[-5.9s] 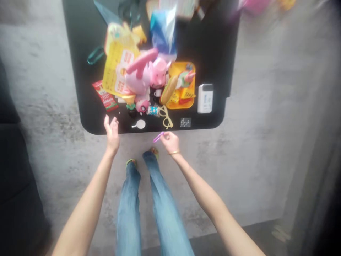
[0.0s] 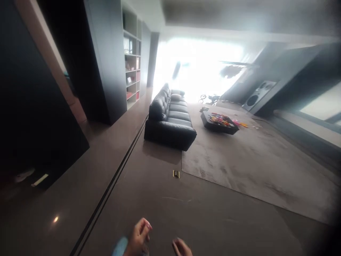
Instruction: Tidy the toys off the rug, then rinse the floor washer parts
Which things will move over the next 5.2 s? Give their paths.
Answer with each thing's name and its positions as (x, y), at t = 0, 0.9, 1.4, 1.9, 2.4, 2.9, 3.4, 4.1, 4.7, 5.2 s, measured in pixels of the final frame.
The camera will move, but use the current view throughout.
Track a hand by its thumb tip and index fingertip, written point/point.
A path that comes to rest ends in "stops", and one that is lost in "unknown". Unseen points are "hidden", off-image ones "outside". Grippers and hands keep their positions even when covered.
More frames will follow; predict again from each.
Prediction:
left hand: (148, 222)/(149, 231) (141, 109)/(141, 112) (140, 98)/(139, 102) (151, 87)/(150, 89) (148, 84)/(147, 86) (160, 74)/(160, 75) (159, 74)/(159, 74) (161, 73)/(162, 74) (159, 72)/(159, 73) (155, 71)/(155, 72)
right hand: (168, 232)/(169, 235) (145, 117)/(146, 121) (141, 97)/(142, 100) unknown

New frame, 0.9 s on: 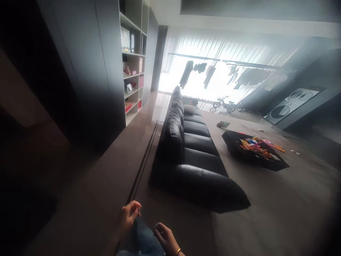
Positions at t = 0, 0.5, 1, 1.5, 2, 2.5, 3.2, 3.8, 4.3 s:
left hand: (143, 207)/(143, 210) (140, 138)/(139, 144) (159, 104)/(158, 108) (153, 96)/(152, 100) (168, 81)/(168, 82) (166, 80)/(166, 79) (168, 78)/(169, 78) (164, 76)/(164, 77) (159, 75)/(159, 76)
right hand: (154, 227)/(156, 234) (143, 133)/(144, 139) unknown

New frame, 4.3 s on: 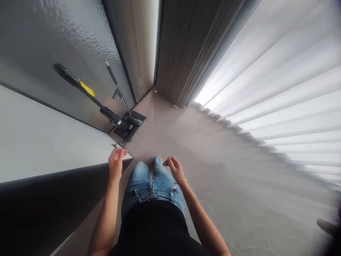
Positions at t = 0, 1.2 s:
left hand: (123, 149)/(123, 151) (85, 91)/(84, 97)
right hand: (167, 159)/(166, 164) (136, 90)/(138, 99)

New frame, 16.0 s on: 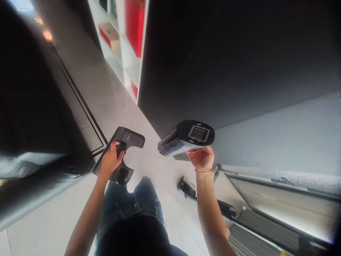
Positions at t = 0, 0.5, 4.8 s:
black oval water tank with filter: (186, 139) (113, 80) outside
dark U-shaped brush roller cover: (120, 152) (51, 163) outside
left hand: (122, 150)/(118, 143) (50, 159)/(41, 150) outside
right hand: (202, 140)/(200, 147) (179, 24)/(136, 52) outside

